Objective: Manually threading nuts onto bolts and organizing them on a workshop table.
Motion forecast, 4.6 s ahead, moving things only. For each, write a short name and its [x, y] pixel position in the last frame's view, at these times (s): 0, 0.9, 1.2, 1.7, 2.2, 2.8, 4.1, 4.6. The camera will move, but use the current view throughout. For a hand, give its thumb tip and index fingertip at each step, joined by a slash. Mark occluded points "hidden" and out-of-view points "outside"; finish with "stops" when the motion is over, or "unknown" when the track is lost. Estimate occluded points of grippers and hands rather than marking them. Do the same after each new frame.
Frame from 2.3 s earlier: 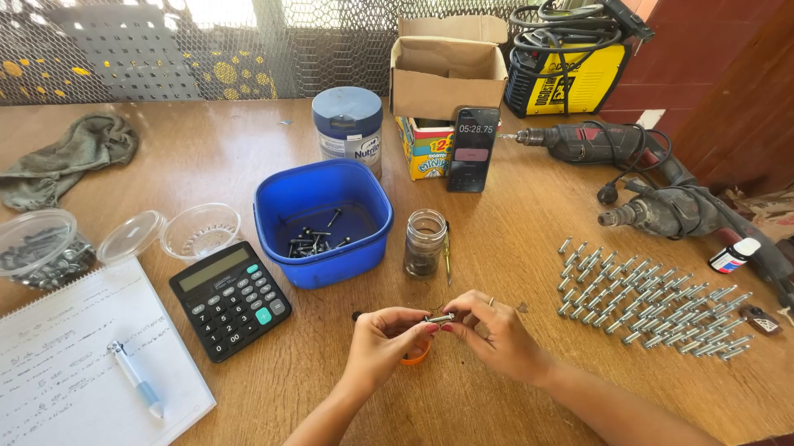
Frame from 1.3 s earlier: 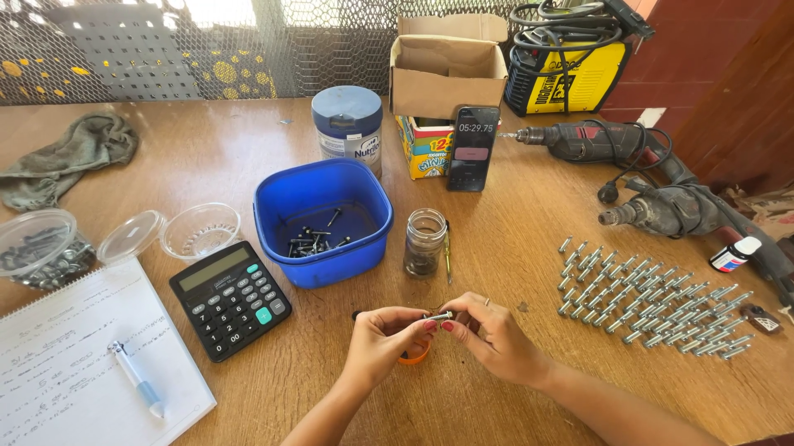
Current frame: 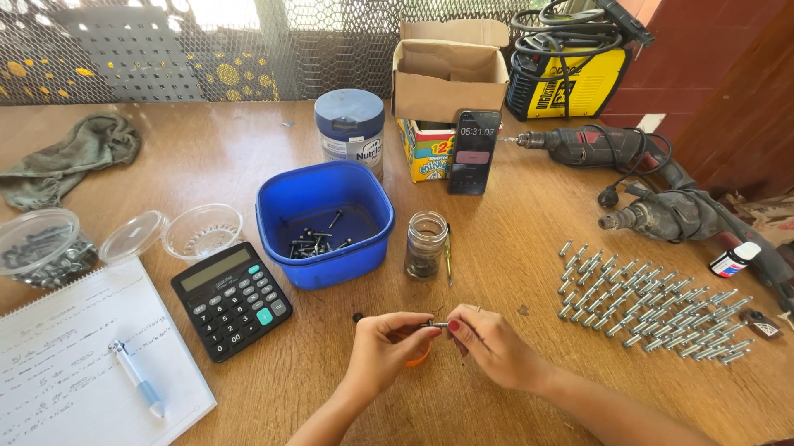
silver hex-head screw with black washer: [435, 325] [449, 334] [437, 324] [442, 331] stops
right hand: [450, 326]/[449, 343] [450, 319]/[472, 348] [445, 328]/[439, 331] [453, 334]/[454, 342] [454, 324]/[459, 354] [451, 338]/[450, 327] [453, 331]/[465, 355] [454, 333]/[445, 330]

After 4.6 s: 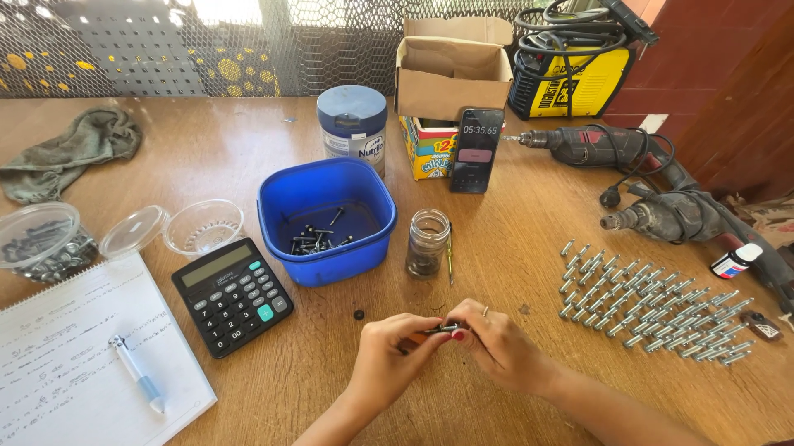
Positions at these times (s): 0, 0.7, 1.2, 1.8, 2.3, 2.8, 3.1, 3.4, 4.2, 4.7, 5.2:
left hand: [449, 338]/[445, 325] [437, 336]/[438, 329] [435, 326]/[436, 323] [445, 340]/[441, 330] [438, 328]/[438, 326] [441, 336]/[441, 332] [452, 348]/[448, 336] [451, 343]/[449, 331] [446, 342]/[444, 333] [440, 331]/[439, 326] [448, 342]/[445, 331]
right hand: [457, 332]/[448, 328] [455, 336]/[457, 342] [451, 335]/[447, 326] [451, 326]/[462, 352] [450, 337]/[445, 328] [454, 335]/[450, 332] [452, 327]/[464, 350] [454, 323]/[463, 351] [453, 328]/[466, 357] [452, 336]/[449, 325] [451, 327]/[466, 355]

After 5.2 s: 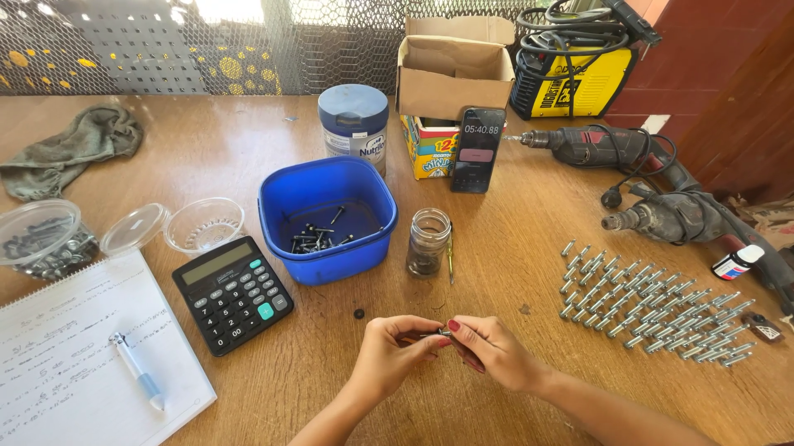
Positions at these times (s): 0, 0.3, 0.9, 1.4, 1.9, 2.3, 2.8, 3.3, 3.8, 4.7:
right hand: [451, 328]/[466, 356] [451, 331]/[448, 342] [451, 339]/[446, 339] [453, 327]/[462, 356] [454, 341]/[447, 338] [457, 326]/[475, 354] [456, 333]/[445, 327] [452, 347]/[444, 357] [451, 359]/[447, 359] [456, 355]/[441, 356]

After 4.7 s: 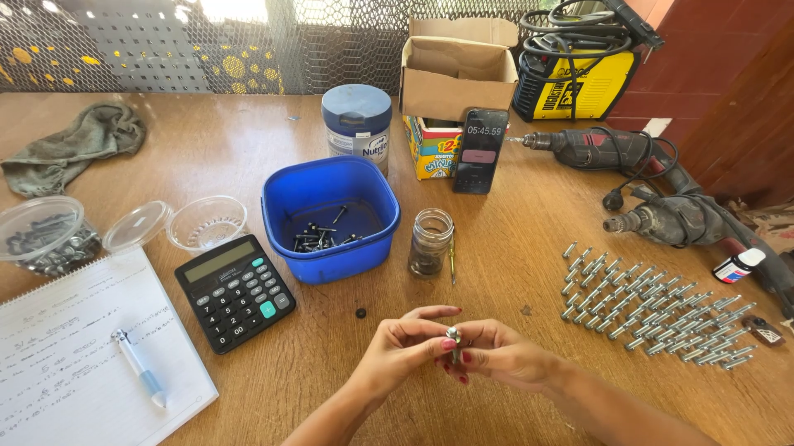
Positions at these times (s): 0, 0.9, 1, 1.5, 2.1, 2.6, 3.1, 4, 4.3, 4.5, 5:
right hand: [459, 356]/[443, 357] [456, 348]/[440, 360] [458, 350]/[438, 357] [455, 364]/[457, 357] [458, 347]/[448, 358] [453, 363]/[461, 357] [456, 351]/[447, 357] [453, 352]/[449, 351] [450, 354]/[452, 349] [455, 348]/[446, 355] [450, 355]/[460, 348]

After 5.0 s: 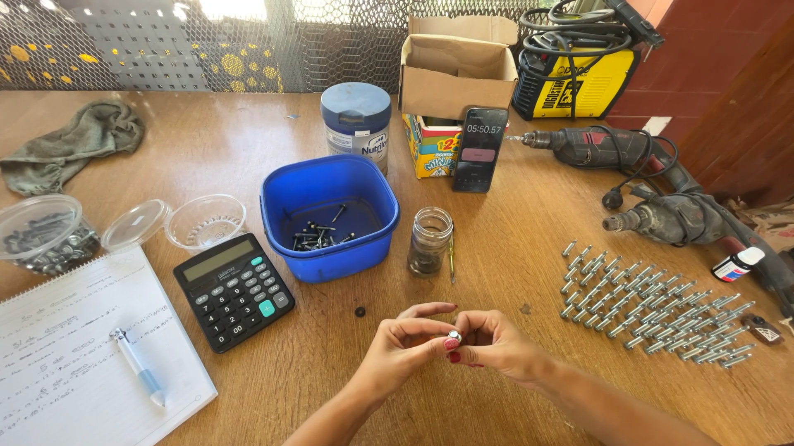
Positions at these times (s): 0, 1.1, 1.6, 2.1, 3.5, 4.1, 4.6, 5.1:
silver hex-head screw with black washer: [454, 338] [451, 336] [443, 328] [446, 336] [394, 277] hidden hidden hidden
left hand: [452, 345]/[457, 332] [449, 342]/[453, 331] [444, 336]/[447, 322] [451, 345]/[452, 331] [401, 287]/[399, 273] [321, 242]/[321, 241] [358, 226]/[351, 222] [381, 330]/[393, 333]
right hand: [448, 354]/[459, 347] [446, 351]/[458, 347] [448, 342]/[439, 349] [445, 358]/[450, 349] [473, 313]/[465, 328] [492, 288]/[491, 293] [551, 237]/[563, 231] [548, 237]/[559, 248]

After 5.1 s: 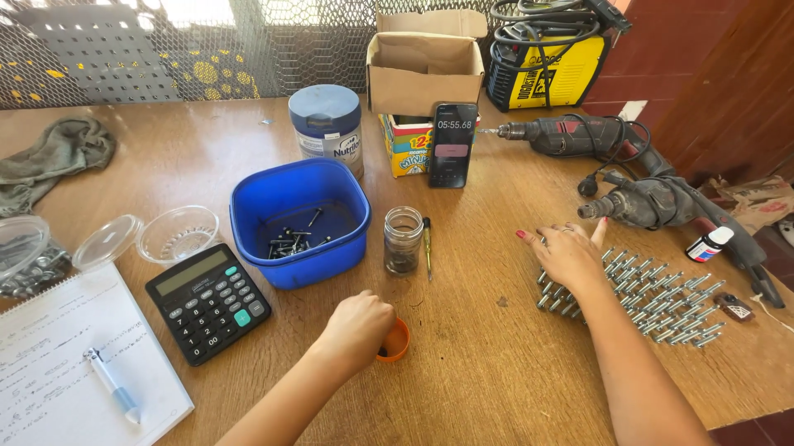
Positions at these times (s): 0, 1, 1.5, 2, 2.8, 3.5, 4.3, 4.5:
silver hex-head screw: hidden [463, 263] [414, 315] [412, 321] [439, 299] [430, 306] [423, 321] [417, 324]
black rubber washer: hidden hidden [401, 318] [408, 333] [435, 407] [417, 339] [409, 322] [410, 324]
left hand: [362, 333]/[374, 335] [401, 320]/[400, 319] [401, 323]/[396, 317] [402, 324]/[404, 321] [437, 425]/[434, 397] [419, 347]/[426, 328] [406, 329]/[412, 313] [412, 333]/[417, 319]
right hand: [522, 230]/[535, 240] [463, 275]/[458, 244] [422, 325]/[410, 310] [422, 330]/[409, 315] [441, 312]/[439, 301] [431, 315]/[425, 305] [426, 329]/[418, 307] [430, 323]/[424, 301]

